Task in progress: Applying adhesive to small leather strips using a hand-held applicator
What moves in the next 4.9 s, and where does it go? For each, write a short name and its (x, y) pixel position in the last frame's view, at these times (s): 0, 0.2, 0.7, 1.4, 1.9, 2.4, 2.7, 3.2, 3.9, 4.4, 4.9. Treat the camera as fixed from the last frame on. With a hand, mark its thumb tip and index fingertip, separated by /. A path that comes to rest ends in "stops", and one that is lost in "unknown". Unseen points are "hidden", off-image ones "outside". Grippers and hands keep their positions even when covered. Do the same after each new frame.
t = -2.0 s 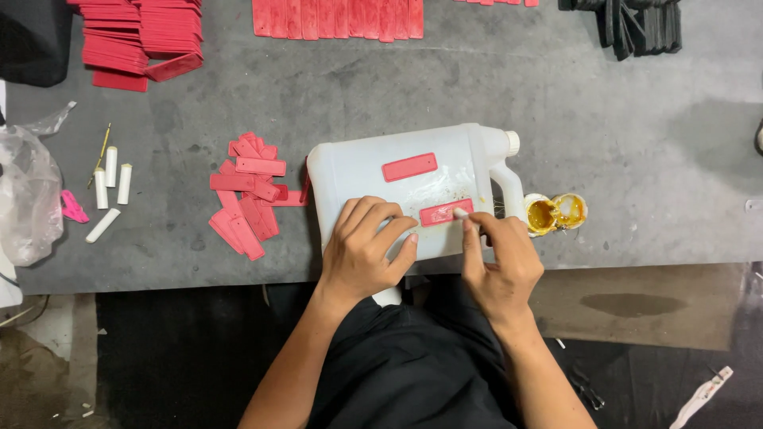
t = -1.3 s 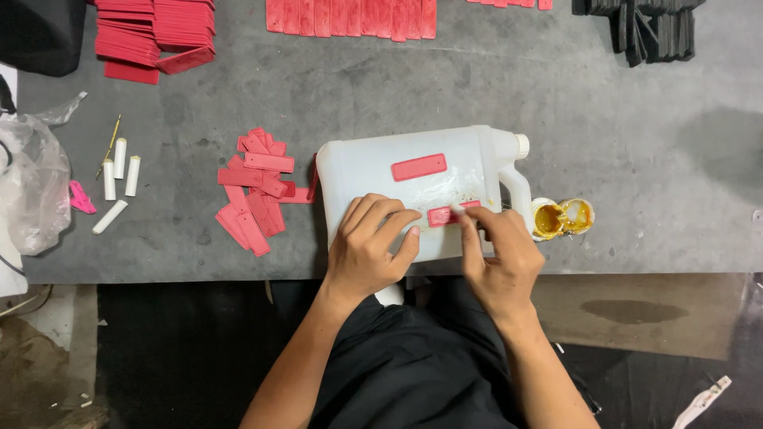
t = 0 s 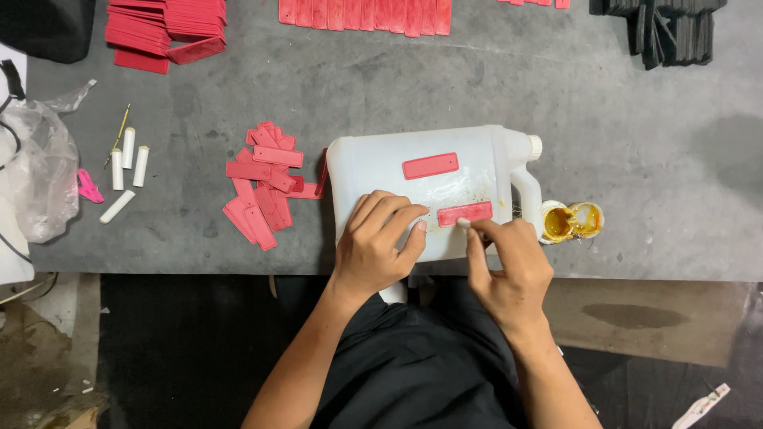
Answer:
white glue applicator stick: (467, 225) (455, 229) (503, 216) (480, 212) (462, 215) (496, 211) (501, 210) (509, 223) (537, 258) (557, 251) (586, 244)
left hand: (422, 219)/(427, 212) (421, 219)/(427, 214) (436, 230)/(438, 225) (436, 232)/(436, 228) (438, 230)/(437, 226) (439, 230)/(437, 228) (439, 229)/(437, 227) (440, 227)/(440, 228) stops
right hand: (472, 226)/(469, 225) (461, 233)/(456, 233) (509, 217)/(509, 214) (484, 213)/(482, 211) (467, 217)/(464, 215) (503, 211)/(499, 212) (507, 213)/(502, 212) (514, 229)/(509, 227) (542, 260)/(542, 259) (571, 254)/(568, 249) (597, 245)/(600, 242)

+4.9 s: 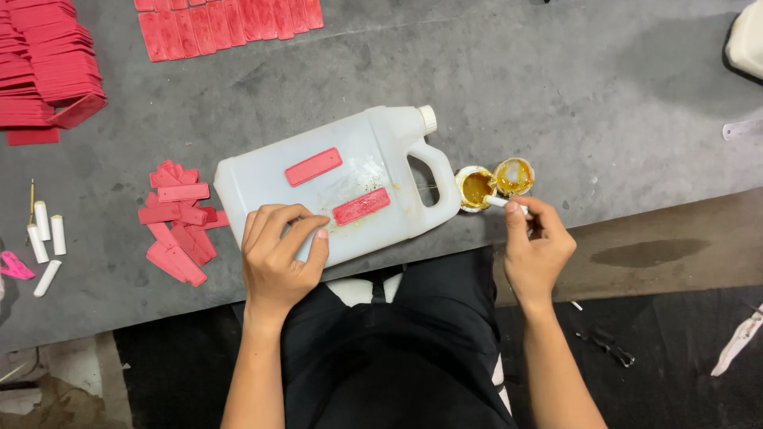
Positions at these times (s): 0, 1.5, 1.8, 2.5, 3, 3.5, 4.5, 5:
white glue applicator stick: (503, 204) (420, 214) (342, 216) (361, 199) (357, 202) (367, 198) (337, 228) (359, 206)
left hand: (320, 225)/(326, 222) (311, 229)/(319, 222) (310, 231)/(316, 226) (309, 232)/(313, 231) (308, 232)/(315, 226) (308, 231)/(314, 226) (302, 231)/(309, 223) (282, 222)/(300, 215)
right hand: (514, 202)/(516, 198) (433, 215)/(431, 207) (345, 220)/(341, 216) (371, 198)/(365, 198) (363, 200)/(359, 198) (378, 200)/(369, 201) (342, 233)/(338, 234) (367, 209)/(362, 207)

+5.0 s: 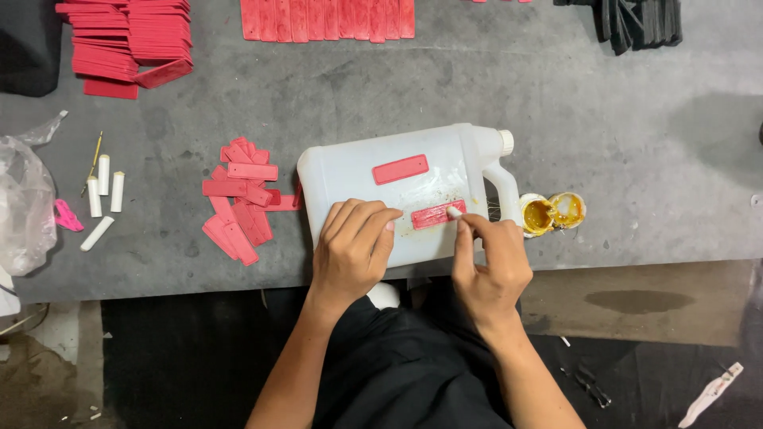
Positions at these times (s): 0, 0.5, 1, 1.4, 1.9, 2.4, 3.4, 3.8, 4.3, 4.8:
red leather strip: (438, 214) (438, 214) (438, 214) (440, 220) (444, 221) (448, 228) (419, 54) (424, 59) stops
white glue applicator stick: (458, 214) (414, 220) (456, 223) (533, 243) (515, 238) (522, 219) (519, 57) (473, 24) (464, 9) (460, 6)
left hand: (386, 218)/(399, 214) (384, 216)/(396, 213) (393, 223)/(399, 213) (415, 232)/(413, 226) (431, 241)/(422, 230) (433, 241)/(432, 236) (404, 52)/(405, 45) (399, 58)/(410, 53) (391, 61)/(402, 62) (389, 61)/(396, 60)
right hand: (465, 219)/(462, 217) (419, 225)/(416, 222) (464, 225)/(461, 222) (545, 245)/(544, 243) (532, 238)/(529, 233) (543, 221)/(536, 214) (540, 57)/(534, 52) (489, 22)/(482, 20) (477, 6)/(472, 6) (473, 3)/(469, 3)

